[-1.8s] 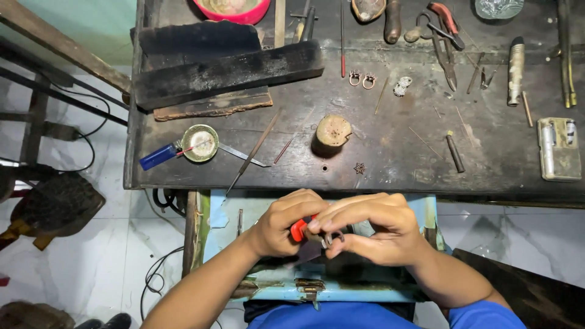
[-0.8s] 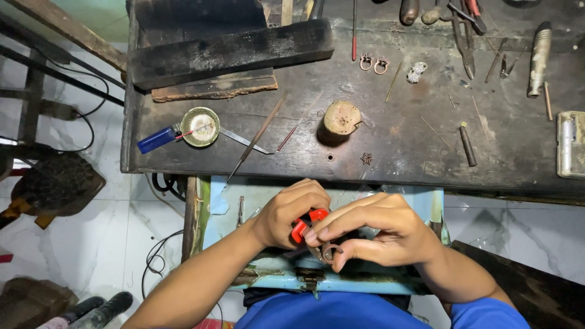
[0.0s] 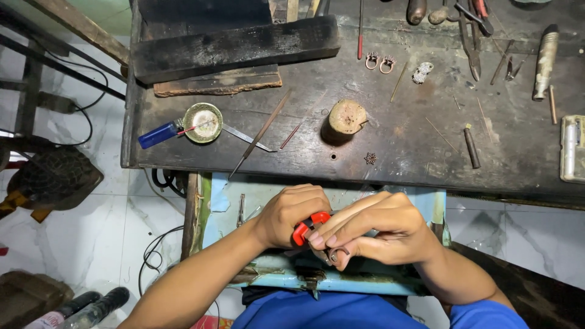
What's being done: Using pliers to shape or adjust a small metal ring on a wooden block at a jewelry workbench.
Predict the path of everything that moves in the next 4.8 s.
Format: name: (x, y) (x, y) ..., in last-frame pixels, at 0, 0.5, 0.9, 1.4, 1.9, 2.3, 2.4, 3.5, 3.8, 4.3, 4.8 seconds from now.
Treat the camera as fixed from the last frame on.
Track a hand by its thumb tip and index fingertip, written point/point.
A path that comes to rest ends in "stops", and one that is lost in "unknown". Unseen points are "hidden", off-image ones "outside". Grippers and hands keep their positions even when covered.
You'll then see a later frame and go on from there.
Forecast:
red-handled combination pliers: (311, 228) (316, 223) (313, 222) (310, 225) (316, 224) (315, 219) (315, 220) (317, 222) (316, 221) (316, 218) (311, 219)
small open metal ring band: (338, 255) (340, 249) (336, 247) (340, 246) (342, 249) (341, 244) (340, 246) (334, 247) (333, 247) (332, 247) (327, 248)
left hand: (331, 227)/(324, 219) (328, 233)/(337, 205) (325, 236)/(338, 207) (331, 228)/(328, 216) (332, 231)/(347, 195) (330, 227)/(341, 185) (331, 224)/(342, 188) (331, 224)/(341, 205) (327, 226)/(343, 197) (324, 226)/(341, 185) (323, 217)/(329, 205)
right hand: (341, 248)/(331, 242) (345, 242)/(335, 237) (329, 249)/(330, 241) (329, 247)/(331, 239) (345, 247)/(334, 238) (341, 254)/(333, 235) (340, 257)/(332, 237) (346, 247)/(330, 238) (344, 248)/(328, 238) (344, 247)/(326, 236) (338, 255)/(316, 237)

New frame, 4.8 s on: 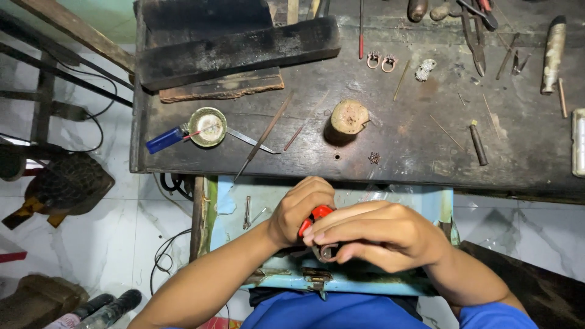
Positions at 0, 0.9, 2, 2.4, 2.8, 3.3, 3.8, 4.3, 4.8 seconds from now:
red-handled combination pliers: (314, 222) (313, 216) (308, 219) (309, 218) (316, 219) (326, 223) (340, 231) (330, 215) (325, 212)
small open metal ring band: (329, 251) (325, 248) (326, 247) (326, 248) (337, 240) (352, 206) (364, 176) (375, 151) (370, 159)
left hand: (326, 219)/(333, 208) (323, 217)/(329, 181) (329, 201)/(320, 207) (330, 202)/(322, 206) (336, 225)/(336, 176) (344, 235)/(352, 201) (357, 248)/(369, 254) (348, 230)/(368, 216) (344, 226)/(365, 206)
right hand: (340, 257)/(318, 240) (330, 251)/(321, 236) (329, 249)/(322, 236) (329, 251)/(323, 236) (343, 249)/(339, 228) (362, 217)/(358, 211) (390, 150)/(392, 121) (387, 160)/(372, 140) (386, 171)/(374, 137)

